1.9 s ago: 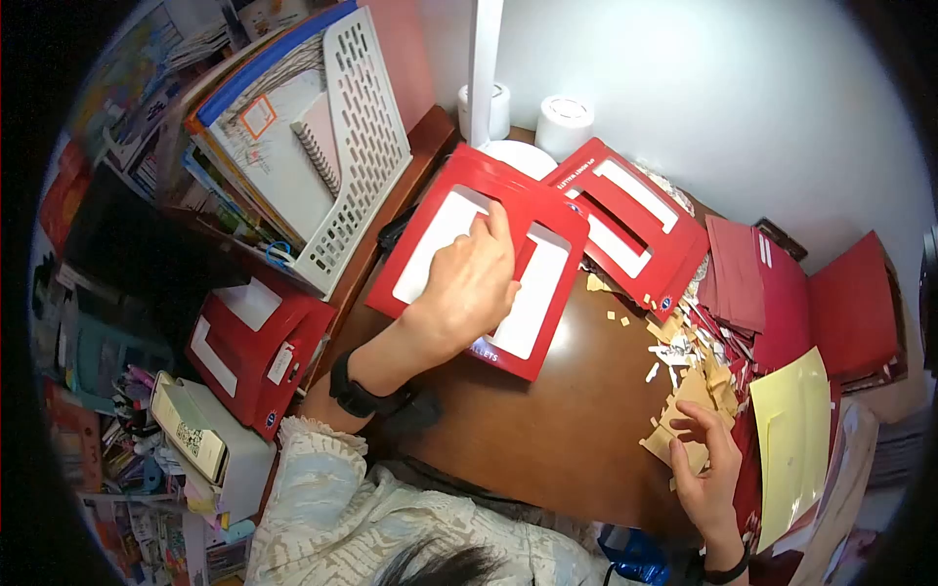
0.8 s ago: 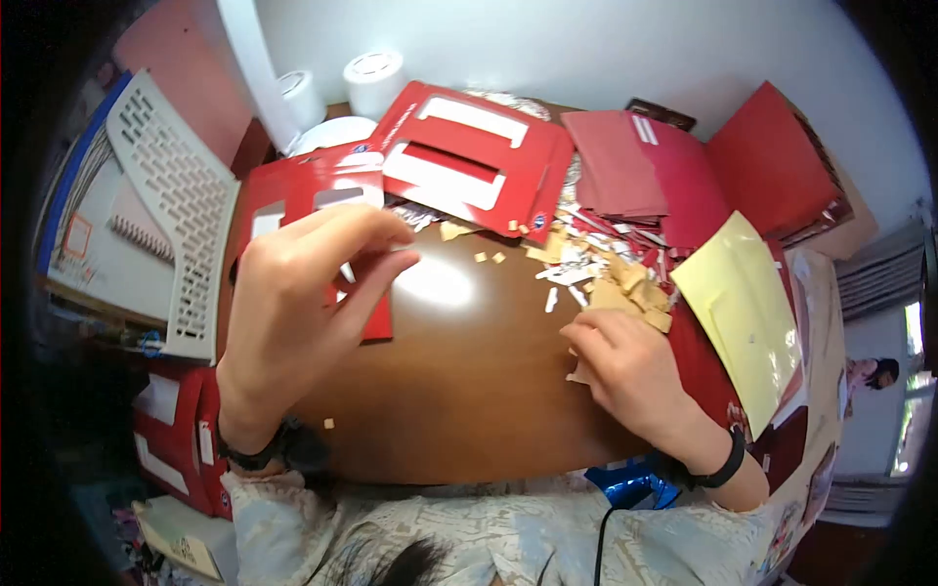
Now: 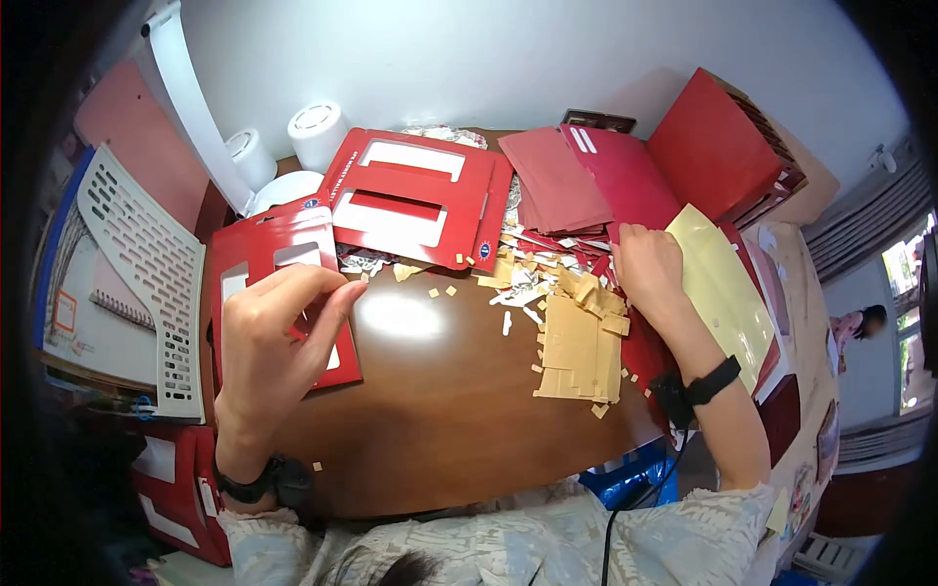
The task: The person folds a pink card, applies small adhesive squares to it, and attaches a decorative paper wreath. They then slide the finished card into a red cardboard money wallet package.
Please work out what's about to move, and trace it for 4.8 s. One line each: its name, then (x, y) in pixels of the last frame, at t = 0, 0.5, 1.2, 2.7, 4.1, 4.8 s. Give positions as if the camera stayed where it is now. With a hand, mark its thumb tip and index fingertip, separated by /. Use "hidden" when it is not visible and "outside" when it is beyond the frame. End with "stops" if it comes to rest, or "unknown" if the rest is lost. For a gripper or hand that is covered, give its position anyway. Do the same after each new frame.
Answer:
pink card: (624, 180) (624, 177) (620, 166) (408, 275) (524, 267) (474, 373)
right hand: (617, 253)/(621, 242) (629, 244)/(627, 243) (655, 213)/(656, 210) (538, 394)/(520, 379) (645, 347)/(653, 306) (561, 417)/(583, 367)

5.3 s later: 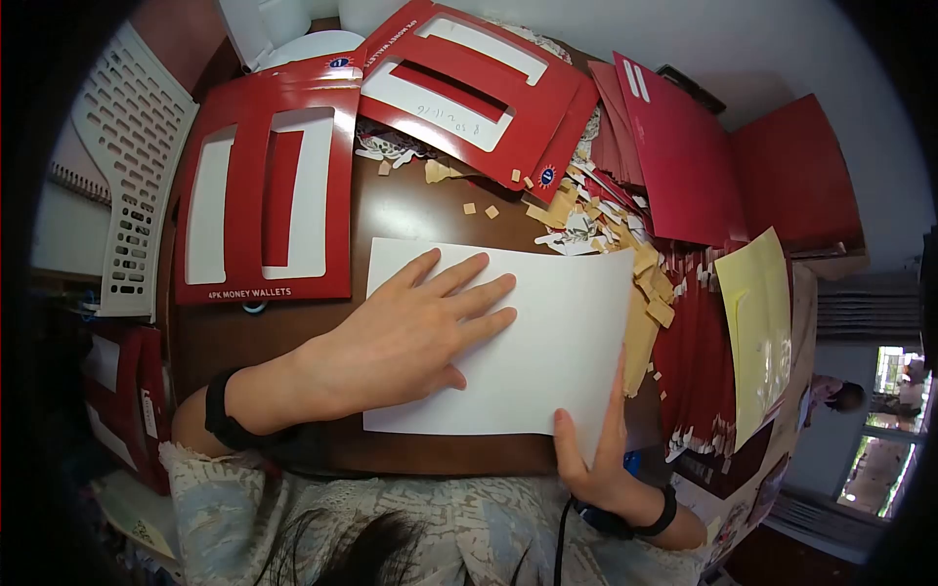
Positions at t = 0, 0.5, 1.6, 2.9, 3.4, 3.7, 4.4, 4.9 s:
pink card: (498, 337) (469, 338) (459, 337) (458, 340) (457, 342) (457, 345) (454, 344) (458, 334)
right hand: (559, 415)/(613, 344) (463, 447)/(540, 333) (430, 436)/(487, 338) (450, 385)/(504, 285) (459, 353)/(526, 257) (462, 368)/(535, 266) (458, 409)/(503, 311) (461, 405)/(495, 307)

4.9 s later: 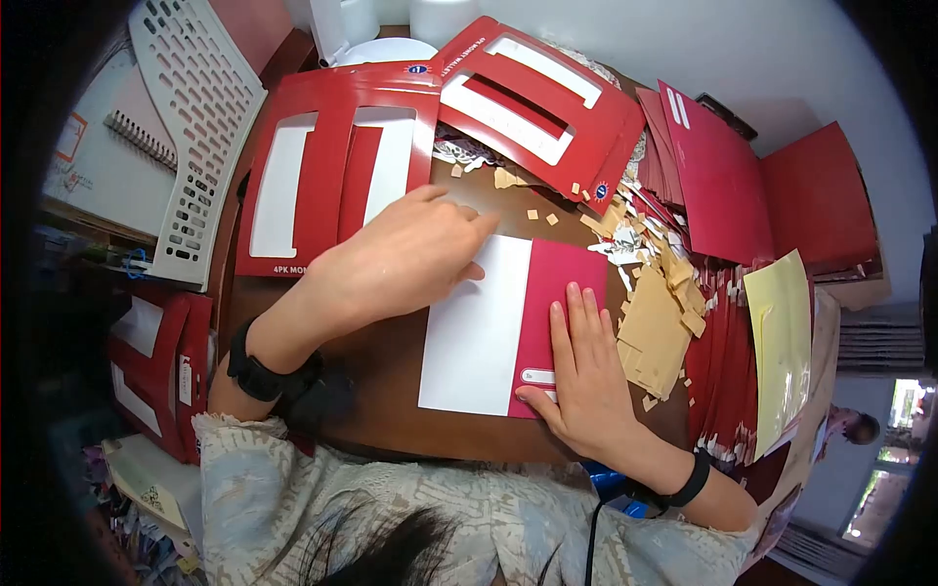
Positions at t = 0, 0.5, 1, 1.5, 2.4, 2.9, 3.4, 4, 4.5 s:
pink card: (516, 327) (519, 325) (524, 327) (563, 333) (564, 338) (551, 332) (549, 329) (552, 332) (549, 338)
left hand: (454, 279)/(479, 226) (475, 249)/(479, 219) (513, 236)/(514, 203) (509, 388)/(596, 256) (542, 395)/(574, 266) (543, 384)/(565, 265) (529, 386)/(554, 264) (530, 386)/(555, 265) (527, 395)/(552, 265)

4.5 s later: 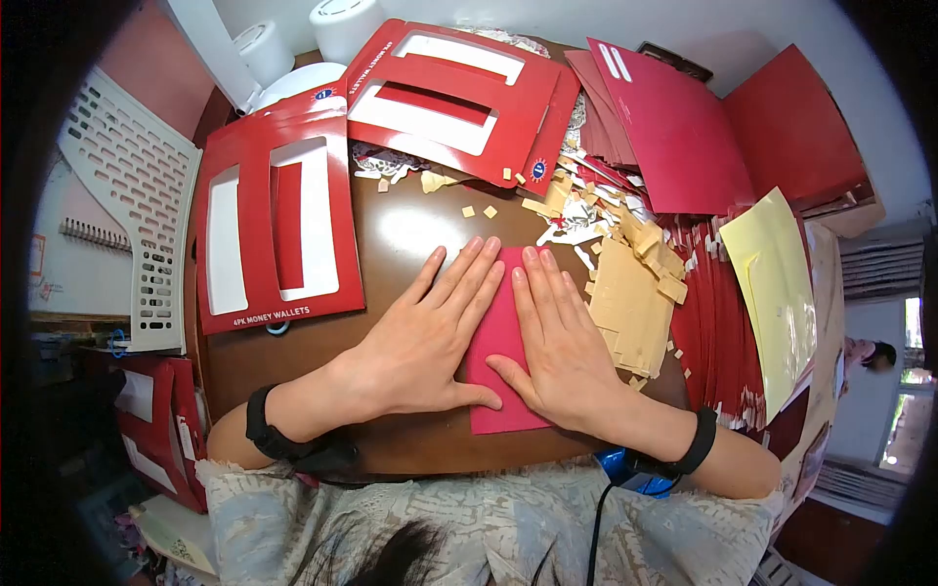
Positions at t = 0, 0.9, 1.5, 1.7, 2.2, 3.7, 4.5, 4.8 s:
pink card: (507, 337) (503, 343) (494, 337) (494, 332) (494, 328) (495, 328) (489, 318) (490, 319)
small adhesive square: (519, 177) (519, 177) (519, 177) (519, 177) (517, 176) (495, 273) (481, 268) (481, 270)
left hand: (496, 399)/(494, 261) (488, 397)/(487, 267) (469, 387)/(472, 274) (461, 387)/(470, 283) (458, 388)/(469, 305) (448, 383)/(466, 301) (447, 350)/(458, 300) (448, 349)/(460, 301)
right hand: (486, 359)/(520, 268) (486, 371)/(515, 285) (541, 197)/(547, 187) (528, 188)/(533, 178) (521, 184)/(524, 177) (512, 281)/(515, 267) (502, 280)/(505, 266) (504, 286)/(504, 272)

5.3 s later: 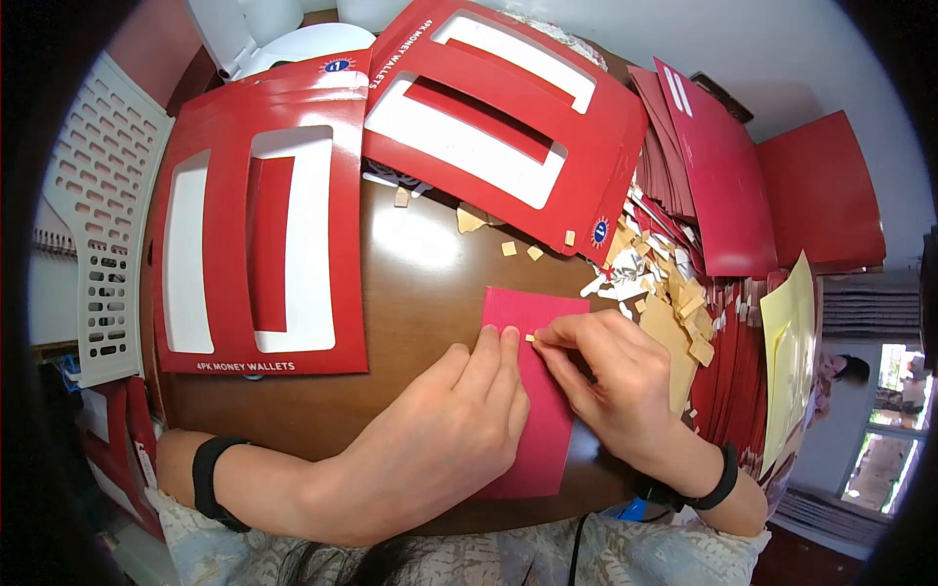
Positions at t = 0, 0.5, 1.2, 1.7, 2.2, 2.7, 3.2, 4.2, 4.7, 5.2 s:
small adhesive square: (529, 337) (530, 343) (532, 349) (527, 350) (538, 360) stops
decorative paper wreath: hidden hidden hidden hidden hidden hidden hidden hidden (686, 258) (646, 324)
left hand: (474, 424)/(494, 364) (471, 429)/(492, 361) (463, 439)/(493, 360) (477, 470)/(492, 424) (477, 466)/(484, 426) (469, 460)/(494, 419) (453, 471)/(484, 416) (451, 468)/(478, 416) (451, 466)/(478, 414) (460, 469)/(483, 417)
right hand: (544, 348)/(550, 338) (546, 370)/(545, 345) (557, 374)/(550, 345) (553, 370)/(549, 352) (576, 305)/(589, 299) (685, 227)/(669, 208) (656, 258)/(663, 250) (640, 306)/(641, 263) (712, 265)/(718, 230) (675, 361)/(681, 351)

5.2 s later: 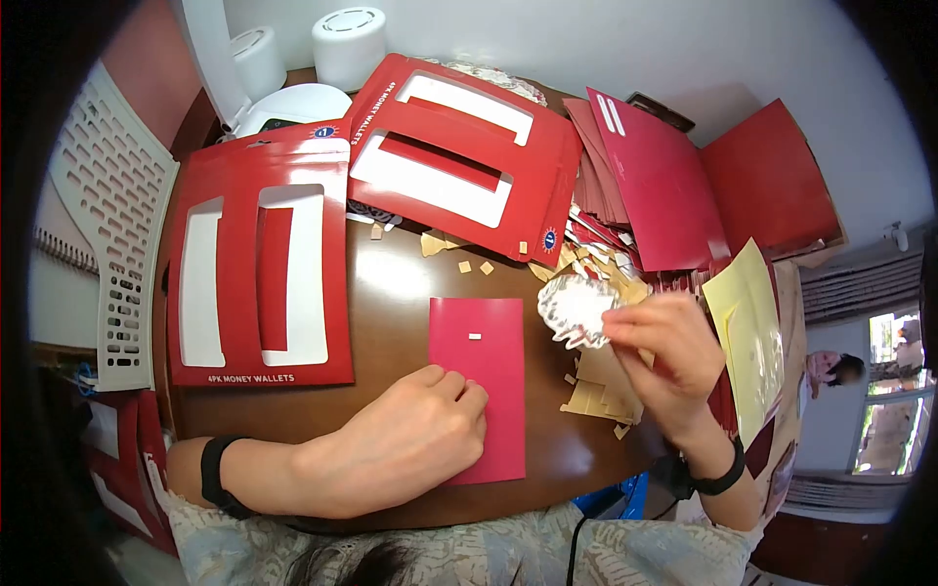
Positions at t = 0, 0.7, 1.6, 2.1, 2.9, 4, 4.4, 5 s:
pink card: (478, 388) (478, 388) (483, 389) (501, 391) stops
decorative paper wreath: (577, 311) (520, 364) (528, 405) (555, 402) (516, 388) (497, 369) stops
left hand: (438, 453)/(454, 406) (433, 449)/(448, 408) (437, 461)/(459, 406) (441, 476)/(472, 415) (448, 485)/(453, 442) (444, 494)/(461, 455) unknown
right hand: (610, 340)/(609, 327) (534, 361)/(538, 304) (552, 437)/(526, 374) (565, 456)/(539, 372) (527, 426)/(535, 359) (516, 408)/(515, 344) (516, 406)/(514, 343) (520, 402)/(496, 340)

